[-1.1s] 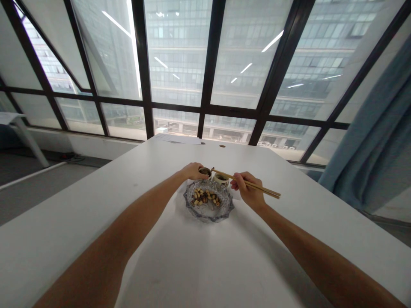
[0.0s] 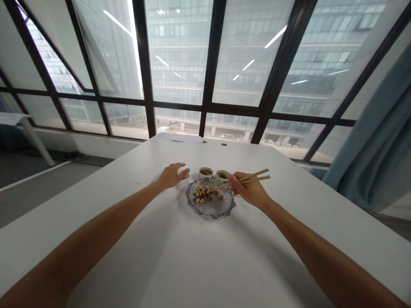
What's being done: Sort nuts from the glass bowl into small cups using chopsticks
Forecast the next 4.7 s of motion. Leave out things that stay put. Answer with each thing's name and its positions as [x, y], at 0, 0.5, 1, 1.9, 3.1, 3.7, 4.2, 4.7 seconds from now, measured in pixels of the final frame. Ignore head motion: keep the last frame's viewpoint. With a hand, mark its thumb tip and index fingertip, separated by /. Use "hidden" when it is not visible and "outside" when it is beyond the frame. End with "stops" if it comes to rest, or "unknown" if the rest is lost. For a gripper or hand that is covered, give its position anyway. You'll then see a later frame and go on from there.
pair of wooden chopsticks: [240, 181] [238, 187] [238, 186] [238, 187] [242, 179] [264, 169] [270, 167] [256, 176]
left hand: [189, 170]/[185, 166] [181, 173]/[180, 172] [181, 174]/[181, 173] [181, 174]/[181, 174] [184, 177]/[181, 173] [194, 172]/[189, 163] [228, 182]/[225, 165] [228, 183]/[228, 164]
right hand: [228, 175]/[232, 188] [222, 184]/[226, 194] [224, 181]/[228, 193] [221, 184]/[227, 195] [234, 170]/[232, 181] [249, 159]/[247, 171] [255, 158]/[254, 170] [240, 171]/[244, 180]

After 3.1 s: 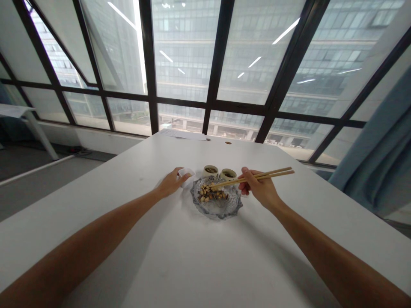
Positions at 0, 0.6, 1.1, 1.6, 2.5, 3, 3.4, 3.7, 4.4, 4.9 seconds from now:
pair of wooden chopsticks: [250, 178] [275, 168] [280, 167] [264, 175] [256, 181] [254, 177] [259, 177] [251, 178] [246, 184] [243, 186]
left hand: [189, 174]/[184, 170] [199, 169]/[193, 160] [233, 181]/[230, 163] [233, 182]/[233, 163] [189, 164]/[187, 160] [188, 181]/[180, 168] [188, 181]/[182, 174] stops
right hand: [243, 168]/[239, 180] [260, 157]/[256, 170] [266, 157]/[263, 169] [249, 170]/[252, 179] [240, 175]/[244, 188] [247, 167]/[244, 179] [251, 166]/[248, 178] [241, 166]/[236, 177] [230, 176]/[232, 191] [227, 180]/[231, 192]

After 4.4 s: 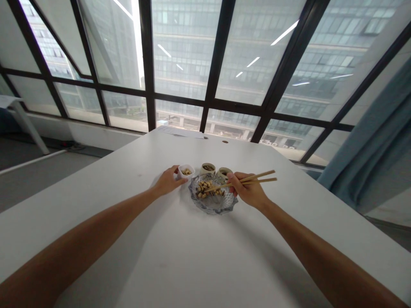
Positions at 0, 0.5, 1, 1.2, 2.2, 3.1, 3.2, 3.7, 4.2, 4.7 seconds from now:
pair of wooden chopsticks: [243, 181] [240, 183] [236, 182] [242, 182] [257, 176] [237, 169] [234, 169] [249, 176] [248, 184] [248, 187]
left hand: [187, 179]/[182, 170] [187, 179]/[182, 170] [187, 179]/[182, 171] [187, 179]/[182, 171] [209, 171]/[204, 157] [207, 172]/[207, 162] [207, 172]/[206, 163] [210, 170]/[204, 167] [187, 171]/[178, 161] [187, 178]/[180, 173]
right hand: [228, 173]/[229, 187] [225, 177]/[228, 189] [224, 176]/[227, 189] [232, 172]/[231, 184] [249, 165]/[243, 174] [230, 161]/[228, 169] [224, 162]/[224, 169] [237, 168]/[234, 180] [240, 174]/[237, 185] [239, 178]/[239, 192]

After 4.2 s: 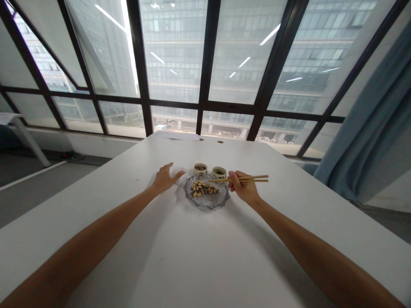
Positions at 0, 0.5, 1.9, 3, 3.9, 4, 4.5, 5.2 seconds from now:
pair of wooden chopsticks: [238, 180] [237, 183] [258, 177] [269, 169] [237, 182] [236, 183] [246, 180] [244, 194]
left hand: [182, 172]/[173, 164] [183, 179]/[176, 175] [187, 171]/[178, 159] [233, 184]/[236, 166] [180, 173]/[176, 166] [181, 173]/[176, 166] [183, 176]/[175, 167] [183, 180]/[177, 177]
right hand: [229, 171]/[228, 182] [227, 175]/[230, 188] [248, 165]/[244, 175] [261, 159]/[258, 170] [226, 173]/[231, 188] [223, 176]/[231, 190] [235, 171]/[233, 181] [245, 183]/[236, 192]

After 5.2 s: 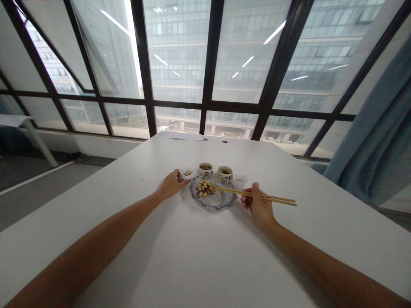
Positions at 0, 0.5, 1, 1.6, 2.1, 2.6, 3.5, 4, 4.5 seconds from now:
pair of wooden chopsticks: [253, 195] [254, 200] [252, 215] [254, 205] [254, 183] [238, 170] [242, 183] [253, 192] [253, 194]
left hand: [189, 180]/[182, 177] [189, 180]/[183, 176] [189, 181]/[183, 176] [188, 182]/[183, 173] [205, 170]/[198, 157] [210, 171]/[204, 159] [189, 168]/[184, 163] [188, 178]/[181, 169] [189, 178]/[183, 175]
right hand: [255, 183]/[245, 192] [250, 189]/[241, 197] [239, 208]/[232, 209] [244, 195]/[237, 200] [249, 173]/[242, 179] [228, 162]/[227, 171] [231, 175]/[230, 186] [255, 180]/[246, 190] [255, 181]/[245, 191]

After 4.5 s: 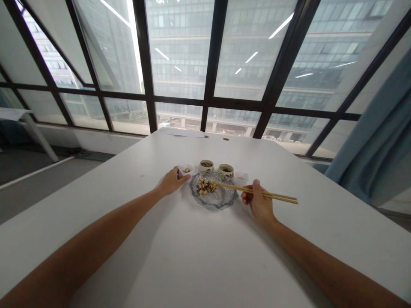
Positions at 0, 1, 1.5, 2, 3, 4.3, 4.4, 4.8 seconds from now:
pair of wooden chopsticks: [254, 192] [251, 183] [248, 180] [236, 164] [251, 178] [241, 166] [233, 163] [253, 167]
right hand: [257, 179]/[246, 189] [250, 170]/[240, 180] [237, 169]/[235, 182] [224, 154]/[220, 167] [243, 167]/[241, 179] [235, 157]/[230, 165] [224, 155]/[224, 163] [240, 155]/[239, 171]

